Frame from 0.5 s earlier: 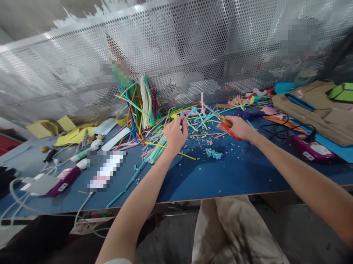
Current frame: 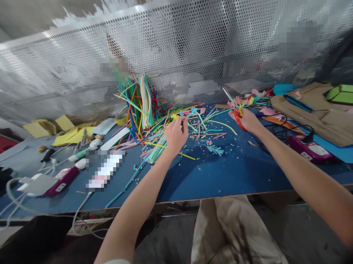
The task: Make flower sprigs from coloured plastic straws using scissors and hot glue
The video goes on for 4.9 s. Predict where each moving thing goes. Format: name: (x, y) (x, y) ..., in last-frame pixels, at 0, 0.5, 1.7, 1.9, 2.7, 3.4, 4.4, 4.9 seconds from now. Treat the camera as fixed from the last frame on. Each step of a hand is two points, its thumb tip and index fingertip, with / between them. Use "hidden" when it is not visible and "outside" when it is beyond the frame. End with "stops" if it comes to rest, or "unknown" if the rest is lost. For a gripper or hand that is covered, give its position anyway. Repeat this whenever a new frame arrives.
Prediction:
red and yellow scissors: hidden hidden (213, 134) (214, 134) (225, 128) stops
left hand: (186, 120)/(186, 120) (190, 122)/(191, 119) (194, 124)/(195, 122) (194, 124)/(196, 121) (186, 129)/(185, 131) (180, 131)/(183, 126) (183, 130)/(176, 126) (182, 128)/(175, 124)

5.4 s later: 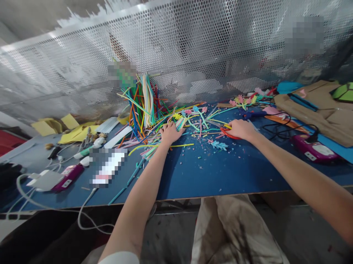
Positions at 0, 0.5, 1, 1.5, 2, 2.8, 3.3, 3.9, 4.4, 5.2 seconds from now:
red and yellow scissors: (225, 129) (225, 129) (228, 128) (226, 127) (220, 130) (221, 131) (235, 126) (236, 133) stops
dark blue hot glue gun: (254, 114) (254, 114) (254, 114) (254, 114) (254, 114) (254, 114) (254, 114) (252, 114) (258, 99) (243, 108)
short pink straw piece: hidden hidden (173, 114) (191, 119) (200, 124) (201, 124) hidden hidden hidden (212, 140)
left hand: (185, 129)/(177, 124) (185, 129)/(179, 125) (175, 117)/(174, 115) (192, 117)/(191, 119) (203, 122)/(202, 125) (203, 122)/(203, 124) (215, 150)/(216, 150) (215, 147)/(217, 147) (216, 162)/(212, 159) (213, 144)/(212, 146)
right hand: (221, 131)/(229, 130) (221, 131)/(230, 131) (222, 130)/(230, 130) (217, 133)/(224, 130) (214, 138)/(224, 135) (212, 137)/(226, 137) (227, 128)/(239, 128) (255, 116)/(256, 107) (259, 107)/(263, 102) (239, 113)/(236, 119)

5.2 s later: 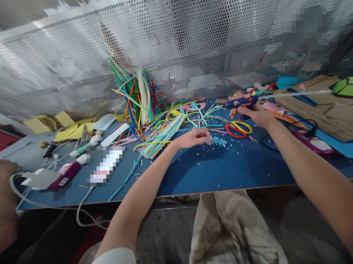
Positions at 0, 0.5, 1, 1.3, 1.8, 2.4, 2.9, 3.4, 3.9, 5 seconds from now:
dark blue hot glue gun: (242, 103) (231, 112) (230, 114) (231, 114) (231, 115) (231, 115) (231, 113) (242, 115) (256, 117) (256, 117)
light blue straw flower sprig: (219, 141) (219, 141) (219, 141) (219, 141) (219, 141) (219, 141) (219, 141) (219, 141) (219, 141) (215, 125)
short pink straw piece: (210, 136) (206, 127) (206, 128) (207, 129) (208, 128) (208, 129) (207, 128) (204, 123) (209, 124) hidden
left hand: (211, 140)/(210, 142) (207, 128)/(206, 128) (208, 128)/(205, 129) (208, 129)/(206, 130) (209, 128)/(207, 130) (208, 129)/(208, 130) (208, 128)/(207, 130) (205, 125)/(204, 124) (211, 125)/(209, 124) (207, 129)/(207, 129)
right hand: (237, 109)/(235, 115) (229, 118)/(230, 126) (227, 120)/(231, 128) (227, 120)/(233, 128) (226, 121)/(233, 128) (226, 120)/(234, 127) (227, 119)/(233, 126) (241, 118)/(240, 108) (211, 125)/(209, 128) (224, 111)/(226, 112)

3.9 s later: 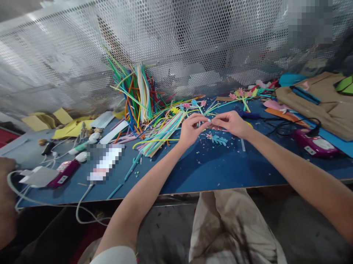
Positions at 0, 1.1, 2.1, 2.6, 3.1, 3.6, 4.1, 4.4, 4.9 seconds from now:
light blue straw flower sprig: (219, 139) (216, 124) (216, 118) (209, 112) (211, 113) (211, 113) (213, 113) (212, 116) (211, 116)
left hand: (211, 123)/(210, 122) (207, 128)/(207, 127) (207, 122)/(210, 118) (197, 118)/(199, 115) (201, 120)/(201, 119) stops
right hand: (211, 123)/(210, 127) (225, 109)/(227, 110) (231, 105)/(229, 107) (224, 114)/(225, 115) (222, 118)/(223, 119) (222, 117)/(225, 118) (229, 110)/(231, 111) (227, 113)/(229, 114) (221, 121)/(224, 122)

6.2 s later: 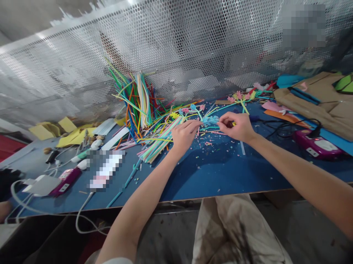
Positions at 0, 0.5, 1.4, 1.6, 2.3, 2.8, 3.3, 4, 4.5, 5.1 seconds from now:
right hand: (218, 125)/(221, 125) (217, 126)/(220, 127) (216, 126)/(220, 127) (216, 125)/(220, 126) (218, 122)/(215, 118) (221, 117)/(220, 118) (218, 122)/(220, 122) (218, 122)/(218, 122) (219, 121)/(220, 118) (219, 121)/(220, 121)

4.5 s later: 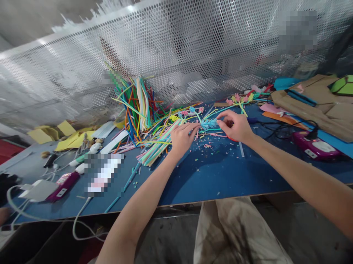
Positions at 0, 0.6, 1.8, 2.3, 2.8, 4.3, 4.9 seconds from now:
red and yellow scissors: (230, 133) (230, 133) (230, 130) (229, 120) (233, 119) (228, 122) (235, 111)
light blue straw flower sprig: (208, 124) (208, 124) (201, 119) stops
left hand: (200, 128)/(201, 126) (199, 128)/(200, 126) (193, 124)/(193, 122) stops
right hand: (218, 123)/(218, 121) (218, 123)/(219, 124) (234, 134)/(239, 132) (226, 123)/(234, 126) (230, 126)/(236, 117) (228, 127)/(235, 124) (231, 116)/(242, 118)

